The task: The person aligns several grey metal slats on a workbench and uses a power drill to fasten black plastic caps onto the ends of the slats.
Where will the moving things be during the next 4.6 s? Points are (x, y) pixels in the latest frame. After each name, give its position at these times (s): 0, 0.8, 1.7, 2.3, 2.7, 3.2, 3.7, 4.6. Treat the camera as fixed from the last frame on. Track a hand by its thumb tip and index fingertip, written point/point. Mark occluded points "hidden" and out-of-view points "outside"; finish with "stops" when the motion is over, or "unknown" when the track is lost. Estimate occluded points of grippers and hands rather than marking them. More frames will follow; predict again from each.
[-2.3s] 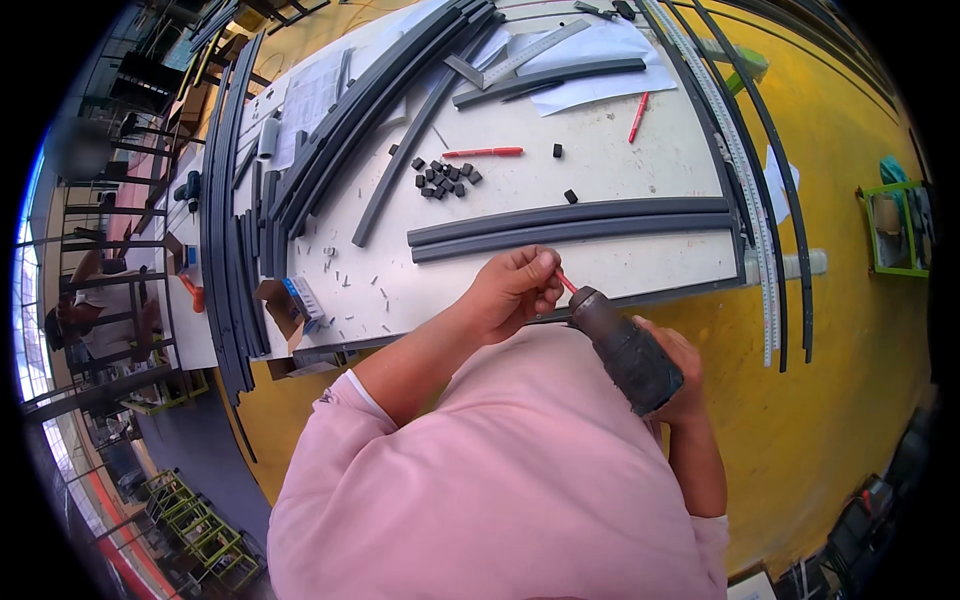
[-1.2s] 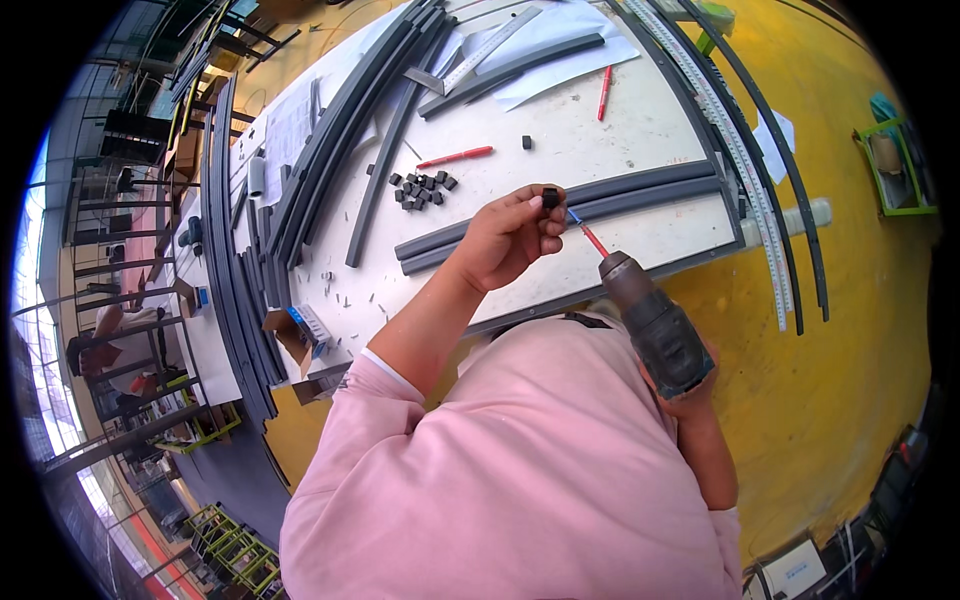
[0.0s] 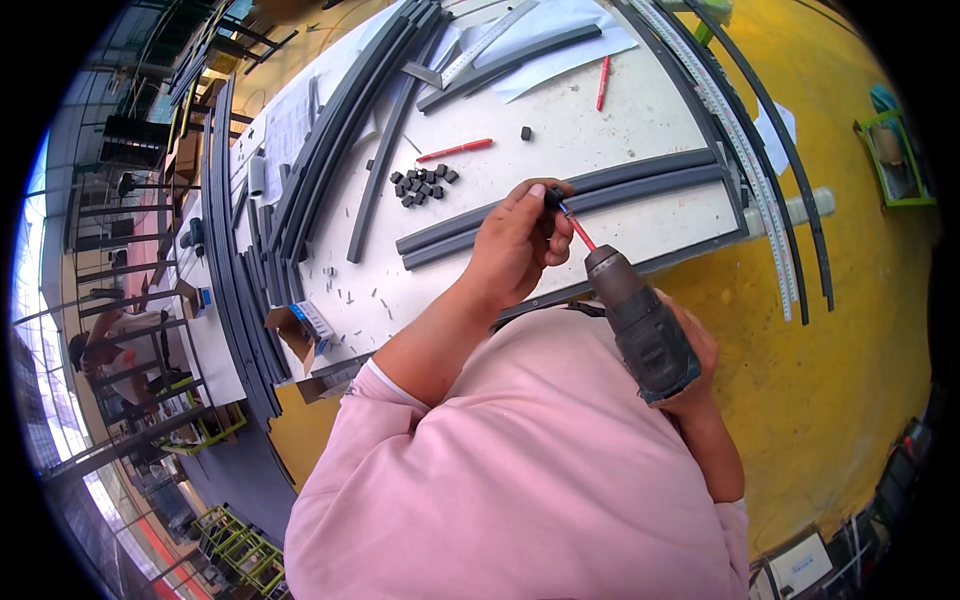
cordless power drill with red bit: (645, 327) (622, 331) (601, 344) (655, 342) (643, 357) (626, 384) (653, 409) (640, 406)
grey metal slat: (576, 201) (576, 201) (576, 201) (555, 212) (555, 248) (552, 289) stops
black plastic cap: (554, 196) (547, 202) (535, 227) (587, 230) (568, 259) (561, 306) (595, 319) (591, 319)
left hand: (534, 184)/(565, 190) (526, 182)/(559, 201) (519, 212)/(549, 228) (488, 249)/(481, 232) (508, 278)/(508, 262) (521, 318)/(526, 289) (520, 325)/(527, 292) (523, 326)/(530, 295)
right hand: (626, 356)/(660, 288) (611, 360)/(644, 291) (619, 353)/(623, 302) (638, 377)/(673, 307) (633, 382)/(654, 318) (621, 406)/(628, 348) (633, 417)/(653, 379) (630, 414)/(643, 369)

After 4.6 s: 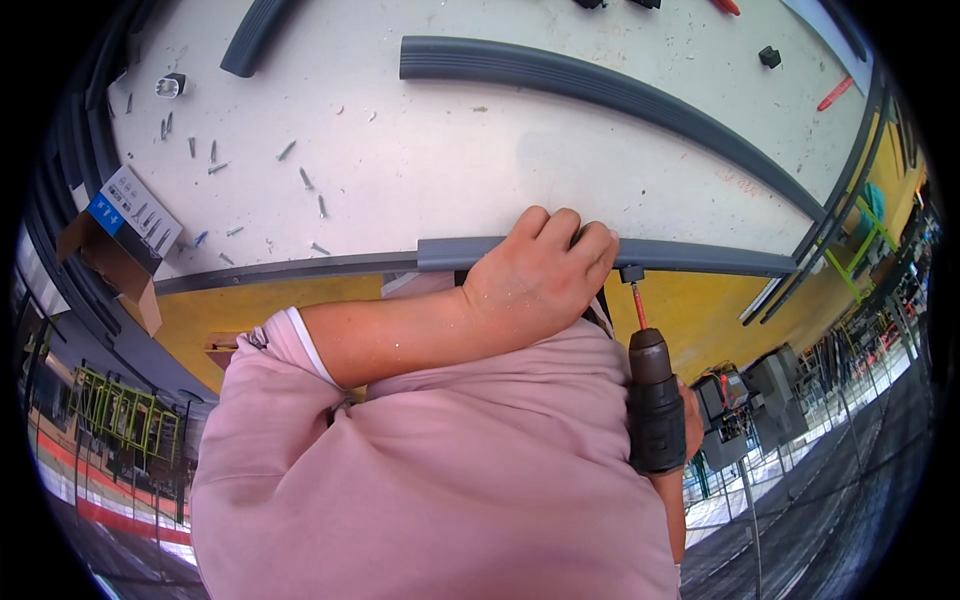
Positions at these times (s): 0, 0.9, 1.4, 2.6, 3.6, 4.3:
cordless power drill with red bit: (655, 408) (662, 413) (660, 413) (676, 426) (672, 417) (673, 414)
left hand: (571, 276)/(601, 235) (574, 276)/(602, 237) (569, 276)/(601, 232) (592, 278)/(624, 244) (570, 278)/(586, 247) (574, 276)/(586, 247)
right hand: (637, 403)/(672, 374) (642, 414)/(680, 380) (627, 429)/(670, 382) (680, 429)/(702, 375) (666, 430)/(706, 374) (657, 444)/(704, 374)

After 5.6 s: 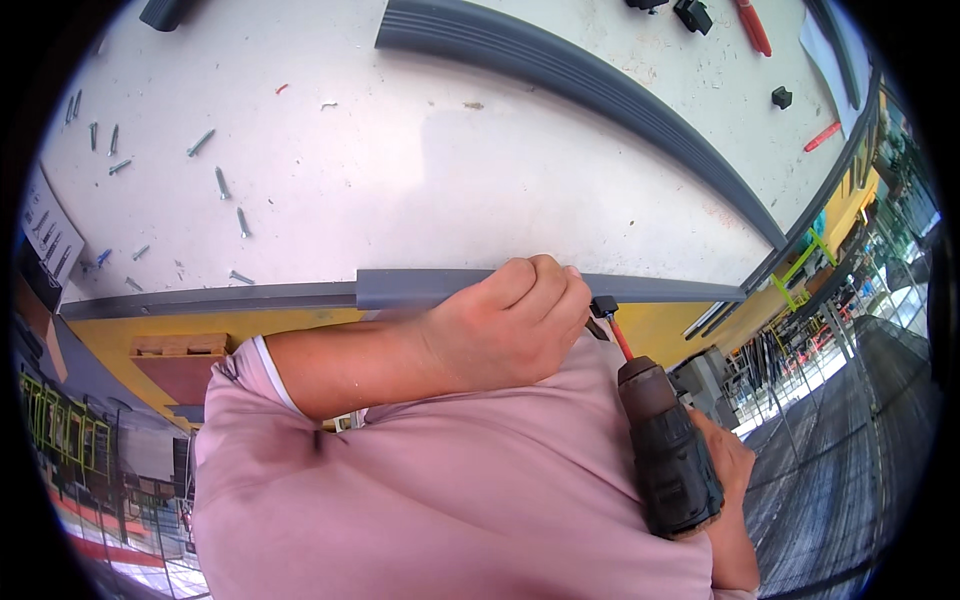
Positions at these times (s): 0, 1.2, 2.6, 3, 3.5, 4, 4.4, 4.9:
cordless power drill with red bit: (667, 450) (674, 439) (727, 410) (670, 349) (665, 361) (689, 324) (695, 311) (698, 389)
grey metal slat: (603, 285) (606, 284) (664, 171) hidden hidden hidden hidden hidden
left hand: (550, 289)/(561, 273) (555, 278)/(556, 274) (600, 182)/(558, 128) unknown
right hand: (667, 447)/(679, 410) (685, 452)/(704, 383) (686, 431)/(709, 410) (630, 383)/(659, 359) (628, 382)/(655, 369) (651, 348)/(670, 335) (660, 341)/(680, 323) (668, 399)/(728, 380)

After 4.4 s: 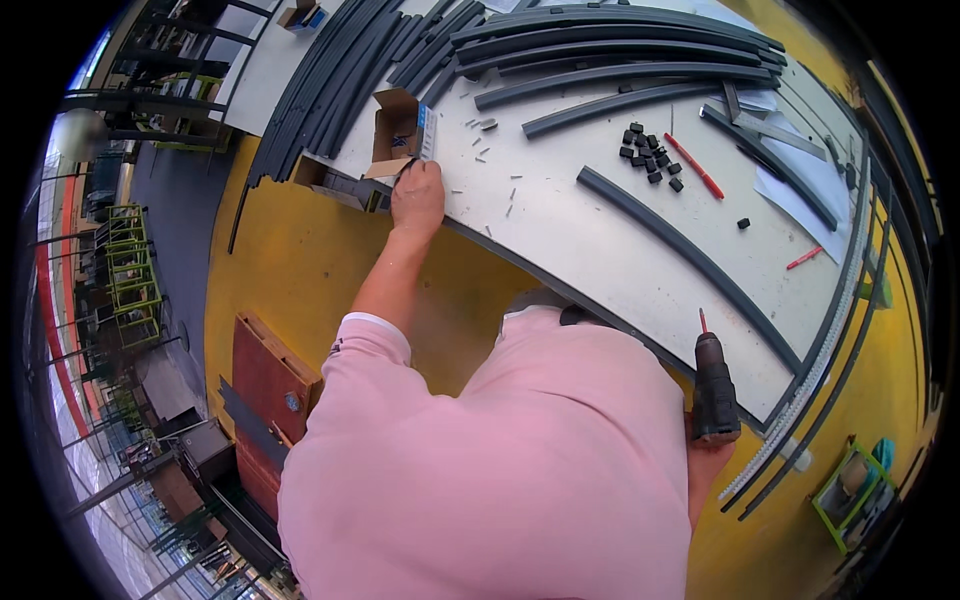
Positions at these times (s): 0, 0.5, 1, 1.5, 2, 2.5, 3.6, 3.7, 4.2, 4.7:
cordless power drill with red bit: (714, 391) (702, 394) (704, 414) (706, 416) (728, 423) (722, 434) (714, 444) stops
black plastic cap: (742, 223) (742, 223) (742, 223) (742, 223) (742, 223) (770, 285) (772, 306) (770, 306) (764, 302) (759, 309)
small blue screw: hidden hidden hidden hidden (780, 331) (763, 321) (753, 313) (752, 314) stops
left hand: (430, 179)/(431, 175) (696, 264)/(699, 276) (731, 296)/(719, 309) (755, 308)/(741, 321) (739, 230)/(742, 210) (766, 289)/(769, 269) (769, 288)/(770, 307) (768, 288)/(771, 301) (757, 305)/(764, 289) (752, 297)/(763, 292)
right hand: (686, 415)/(704, 407) (681, 412)/(722, 377) (682, 428)/(730, 401) (687, 424)/(730, 404) (704, 424)/(739, 417) (691, 450)/(737, 422) (683, 459)/(735, 425) (686, 456)/(732, 428) (684, 449)/(733, 430) (677, 457)/(733, 426)

